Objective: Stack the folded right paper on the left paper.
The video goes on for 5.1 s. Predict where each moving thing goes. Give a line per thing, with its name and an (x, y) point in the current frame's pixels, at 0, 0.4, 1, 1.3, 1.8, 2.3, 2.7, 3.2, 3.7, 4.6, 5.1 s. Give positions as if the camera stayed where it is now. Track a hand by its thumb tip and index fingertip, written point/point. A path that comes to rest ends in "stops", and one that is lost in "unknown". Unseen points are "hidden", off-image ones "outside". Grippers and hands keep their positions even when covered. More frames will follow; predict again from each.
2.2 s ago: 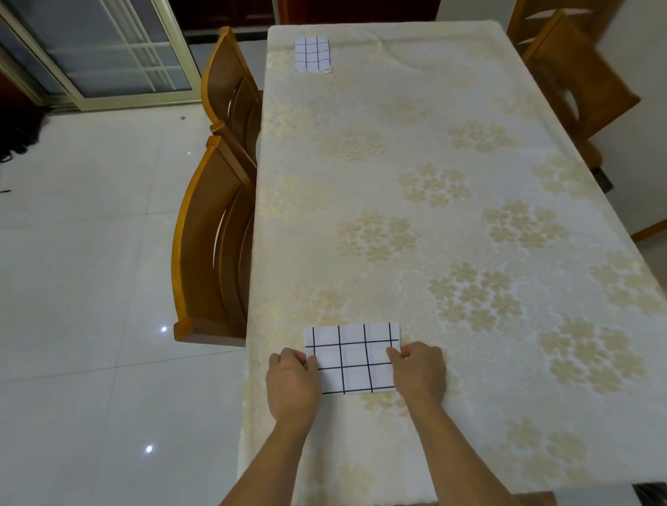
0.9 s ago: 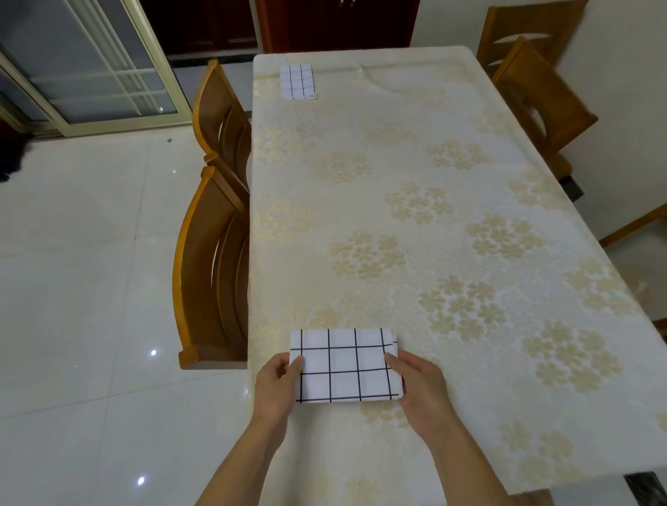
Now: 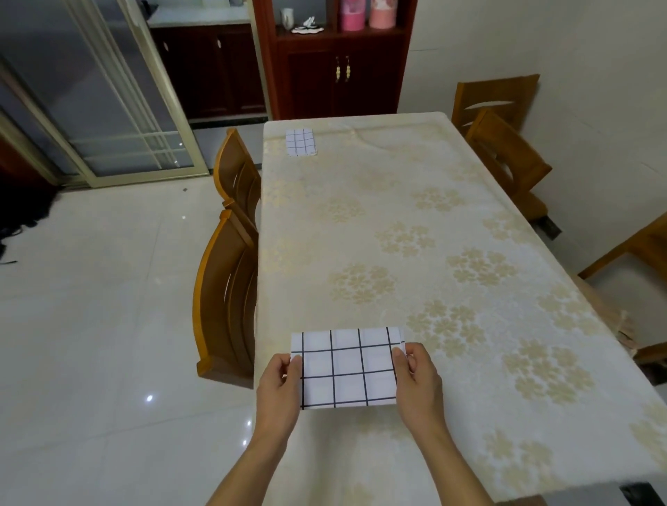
folded white paper with black grid: (348, 367) (275, 394) (36, 475) outside outside (6, 286) (33, 246) (35, 182) (83, 147) (170, 95) (203, 71)
left hand: (295, 358)/(304, 368) (216, 402)/(226, 410) outside outside outside outside outside (2, 181)/(4, 186) (55, 145)/(57, 150) (149, 92)/(147, 96) (192, 67)/(190, 69)
right hand: (397, 354)/(395, 366) (326, 365)/(325, 378) (106, 420)/(105, 435) outside (5, 388)/(5, 401) (55, 259)/(56, 269) (74, 227)/(73, 235) (69, 170)/(68, 176) (111, 139)/(109, 142) (195, 90)/(193, 94) (222, 69)/(217, 73)

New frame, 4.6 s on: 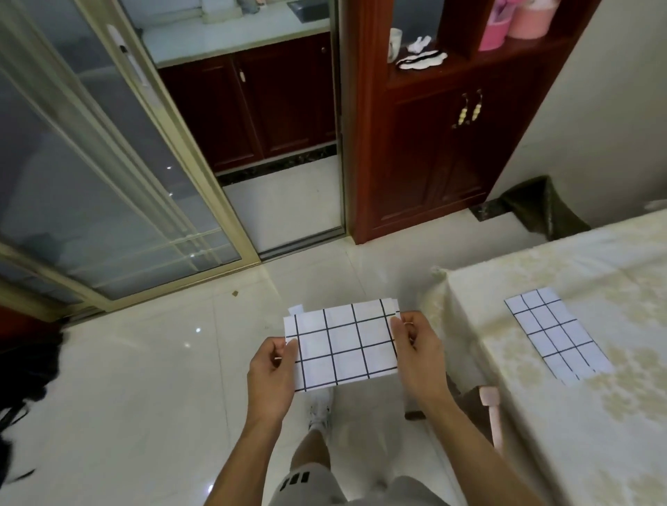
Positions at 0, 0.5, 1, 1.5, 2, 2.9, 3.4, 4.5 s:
folded white paper with black grid: (344, 344) (370, 244) (471, 270) (563, 315) (589, 328) (568, 327) (568, 327) (561, 331)
left hand: (292, 343)/(294, 359) (333, 224)/(331, 232) (441, 232)/(439, 238) (535, 269)/(533, 275) (567, 283)/(565, 285) (550, 288)/(553, 278) (526, 315)/(540, 304) (516, 328)/(531, 314)
right hand: (397, 321)/(393, 331) (420, 238)/(412, 248) (528, 289)/(514, 296) (635, 352)/(617, 352) (653, 368)/(642, 369) (626, 371)/(623, 378) (571, 366)/(589, 362) (538, 356)/(562, 360)

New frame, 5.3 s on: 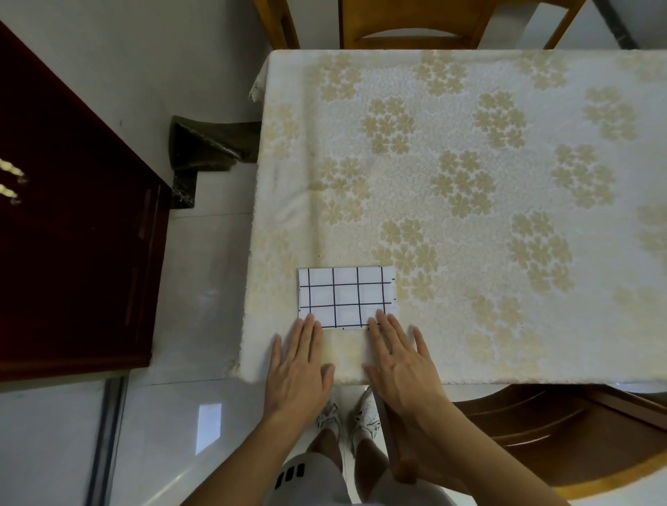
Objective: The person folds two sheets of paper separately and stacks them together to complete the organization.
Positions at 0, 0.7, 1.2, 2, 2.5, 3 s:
left hand: (329, 365)/(312, 329) (335, 366)/(319, 327) (343, 366)/(328, 322) (330, 310)/(314, 276) (344, 342)/(320, 312) (338, 347)/(315, 314)
right hand: (368, 365)/(378, 327) (363, 360)/(374, 320) (360, 369)/(373, 331) (360, 312)/(376, 277) (353, 342)/(375, 311) (358, 347)/(378, 316)

